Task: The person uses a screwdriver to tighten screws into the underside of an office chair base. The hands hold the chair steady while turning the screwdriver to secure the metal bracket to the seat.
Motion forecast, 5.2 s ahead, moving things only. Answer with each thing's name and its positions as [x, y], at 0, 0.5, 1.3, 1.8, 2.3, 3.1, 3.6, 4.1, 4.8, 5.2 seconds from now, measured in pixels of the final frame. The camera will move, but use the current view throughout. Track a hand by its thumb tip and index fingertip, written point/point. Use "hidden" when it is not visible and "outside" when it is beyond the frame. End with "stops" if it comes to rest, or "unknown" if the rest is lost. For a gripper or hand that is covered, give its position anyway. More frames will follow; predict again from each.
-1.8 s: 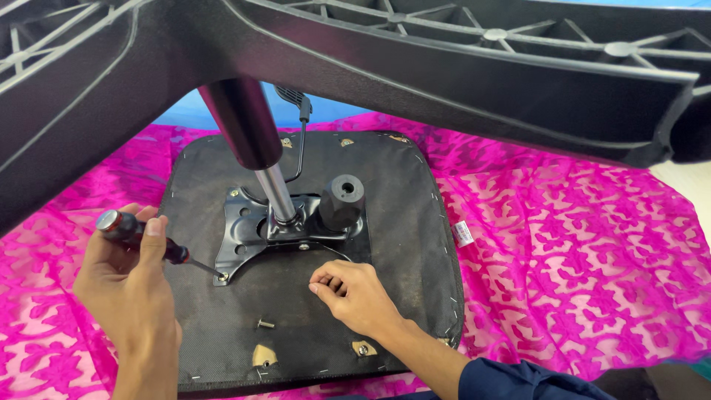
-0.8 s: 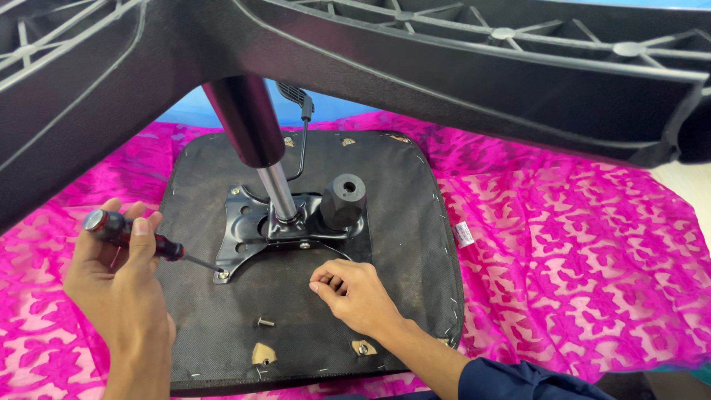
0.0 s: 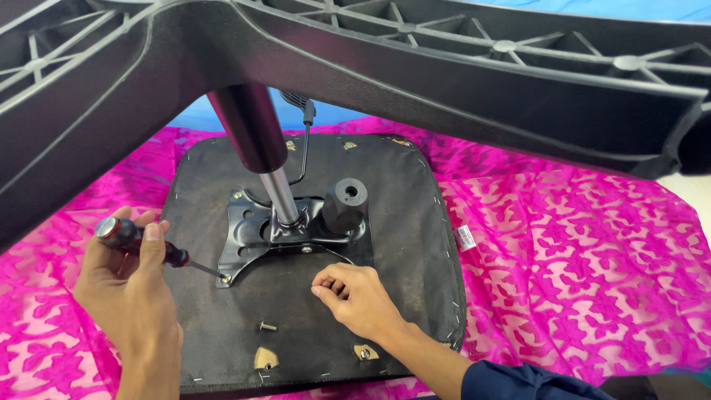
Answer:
screwdriver with black and red handle: [162, 250] [169, 248] [174, 246] [197, 235] [184, 242] [186, 238] [183, 243] [173, 245] [176, 243] [179, 243]
left hand: [153, 227]/[133, 209] [160, 225]/[141, 210] [160, 219]/[131, 196] [195, 206]/[164, 199] [173, 200]/[156, 206] [155, 201]/[170, 192] [152, 208]/[154, 198] [132, 211]/[134, 199] [142, 210]/[144, 197] [148, 211]/[147, 198]

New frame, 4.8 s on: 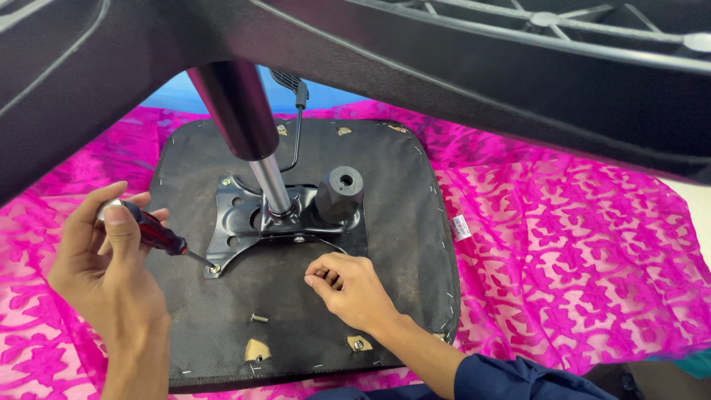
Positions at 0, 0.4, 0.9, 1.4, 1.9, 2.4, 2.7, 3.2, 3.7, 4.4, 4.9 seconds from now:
screwdriver with black and red handle: [158, 236] [161, 236] [160, 233] [175, 228] [173, 239] [177, 236] [171, 243] [167, 234] [179, 225] [183, 225] [186, 233]
left hand: [119, 201]/[121, 186] [126, 202]/[125, 188] [126, 199]/[128, 184] [164, 184]/[149, 184] [162, 189]/[135, 209] [176, 169]/[192, 181] [139, 171]/[159, 194] [108, 187]/[162, 202] [142, 181]/[175, 197] [174, 180]/[176, 187] [189, 177]/[157, 204]

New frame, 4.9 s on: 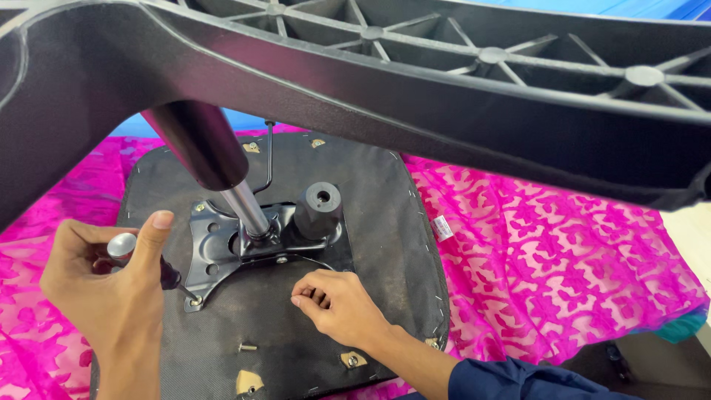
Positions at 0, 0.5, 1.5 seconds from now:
left hand: [161, 213]/[128, 246] [142, 207]/[153, 219] [177, 220]/[142, 248]

